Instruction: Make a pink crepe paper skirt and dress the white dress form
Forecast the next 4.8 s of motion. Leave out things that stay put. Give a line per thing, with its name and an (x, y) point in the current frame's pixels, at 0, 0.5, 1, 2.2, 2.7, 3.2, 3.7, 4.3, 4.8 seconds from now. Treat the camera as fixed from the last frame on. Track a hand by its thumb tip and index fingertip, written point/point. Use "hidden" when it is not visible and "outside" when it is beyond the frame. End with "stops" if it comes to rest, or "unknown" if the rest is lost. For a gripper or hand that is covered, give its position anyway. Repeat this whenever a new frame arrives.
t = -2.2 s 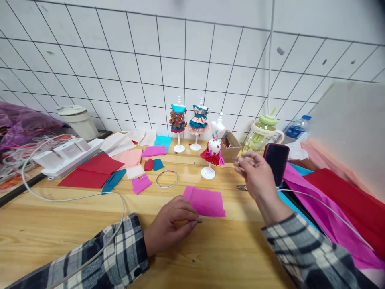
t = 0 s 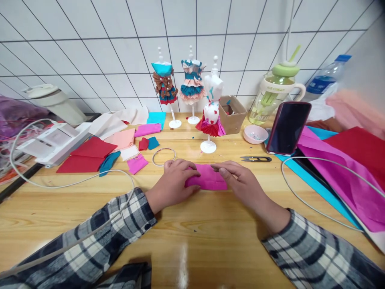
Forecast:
left hand: (200, 186)/(201, 177) (197, 186)/(197, 188) (197, 186)/(201, 186) (198, 190)/(199, 190) (199, 186)/(199, 185) (200, 188)/(201, 187) (201, 187)/(202, 185) (201, 190)/(202, 173) (201, 210)/(206, 188)
right hand: (219, 168)/(211, 167) (207, 191)/(208, 184) (209, 191)/(207, 189) (209, 190)/(205, 190) (208, 188)/(205, 185) (206, 190)/(202, 171) (206, 188)/(201, 173) (212, 184)/(207, 168) (214, 182)/(209, 167)

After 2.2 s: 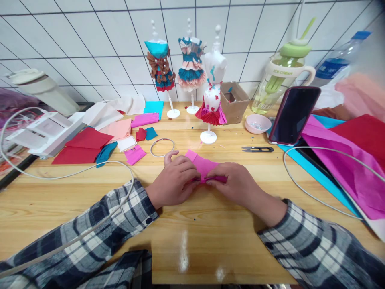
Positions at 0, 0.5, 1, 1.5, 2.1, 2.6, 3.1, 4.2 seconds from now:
pink crepe paper sheet: (203, 167) (203, 169) (202, 169) (203, 169) (201, 170) (201, 166) (201, 166) (199, 161)
left hand: (197, 180)/(199, 181) (198, 177)/(198, 176) (199, 179)/(200, 177) (200, 178)/(201, 176) (200, 180)/(202, 164) (200, 200)/(206, 178) (199, 204)/(208, 180) unknown
right hand: (208, 180)/(205, 180) (208, 179)/(204, 175) (205, 180)/(201, 162) (205, 178)/(201, 164) (211, 174)/(206, 159) (213, 173)/(209, 158) (217, 175)/(212, 158) (222, 166)/(221, 157)

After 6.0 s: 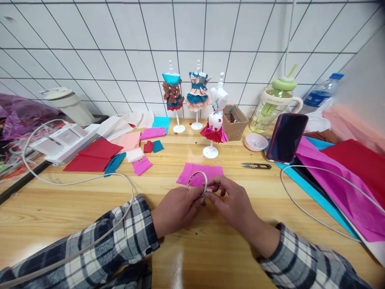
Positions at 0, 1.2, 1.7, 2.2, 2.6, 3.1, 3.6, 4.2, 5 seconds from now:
thin tape roll: (197, 184) (167, 151) (171, 161) stops
small white tape strip: hidden (225, 173) (212, 186) (205, 193) (207, 179) (209, 185) (208, 193) (204, 196) (203, 194)
left hand: (203, 199)/(202, 202) (176, 162)/(178, 161) (196, 179)/(197, 176) (205, 196)/(207, 197) (200, 189)/(212, 184) (207, 206)/(217, 191) (207, 199)/(209, 196) (201, 196)/(207, 198) (201, 194)/(202, 198)
right hand: (207, 192)/(206, 185) (229, 175)/(228, 178) (216, 186)/(217, 189) (209, 191)/(210, 194) (217, 187)/(212, 183) (215, 190)/(209, 189) (209, 193)/(206, 194) (207, 196)/(203, 197) (207, 196)/(203, 193)

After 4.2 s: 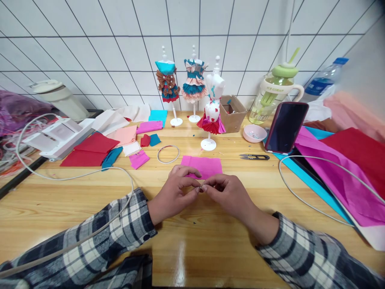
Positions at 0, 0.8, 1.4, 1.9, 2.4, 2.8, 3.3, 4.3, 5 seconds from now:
small white tape strip: (201, 188) (200, 185) (201, 186) (202, 185) (203, 184) (222, 166) hidden hidden hidden
left hand: (197, 188)/(204, 190) (198, 186)/(199, 190) (202, 188)/(202, 191) (192, 187)/(202, 191) (200, 187)/(203, 189) (197, 189)/(202, 192) (193, 190)/(199, 192) (200, 188)/(203, 191) (215, 180)/(211, 172)
right hand: (204, 188)/(200, 189) (204, 188)/(200, 185) (203, 188)/(201, 188) (205, 186)/(199, 184) (206, 185)/(206, 186) (220, 161)/(227, 164) (234, 105)/(234, 102) (206, 185)/(204, 188) (226, 165)/(222, 159)

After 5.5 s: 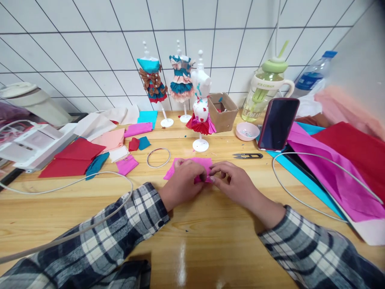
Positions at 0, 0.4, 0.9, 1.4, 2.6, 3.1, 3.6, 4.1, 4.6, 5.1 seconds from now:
left hand: (204, 181)/(202, 182) (206, 181)/(206, 177) (208, 180)/(208, 180) (210, 179)/(207, 179) (208, 180)/(207, 178) (209, 181)/(208, 179) (209, 181)/(209, 180) (208, 182)/(210, 168) (208, 183)/(208, 175) (208, 180)/(209, 181)
right hand: (211, 178)/(209, 176) (210, 182)/(208, 179) (213, 180)/(210, 179) (212, 179)/(209, 166) (214, 179)/(211, 174) (218, 179)/(211, 168) (215, 180)/(211, 178) (216, 179)/(215, 181) (217, 177)/(213, 176) (216, 180)/(214, 183)

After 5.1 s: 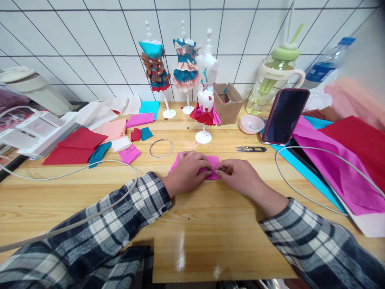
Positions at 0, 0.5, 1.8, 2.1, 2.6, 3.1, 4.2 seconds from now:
pink crepe paper sheet: (197, 165) (197, 165) (198, 161) (200, 161) (201, 162) (200, 161) (208, 160)
left hand: (210, 172)/(211, 173) (210, 173)/(214, 164) (211, 189)/(216, 173) (211, 189)/(216, 173) (210, 188)/(216, 172) (208, 185)/(214, 171) (197, 161)/(197, 162)
right hand: (218, 172)/(216, 174) (219, 170)/(215, 172) (221, 168)/(219, 172) (221, 168)/(221, 174) (225, 164)/(218, 161) (229, 170)/(217, 169) (221, 167)/(221, 157)

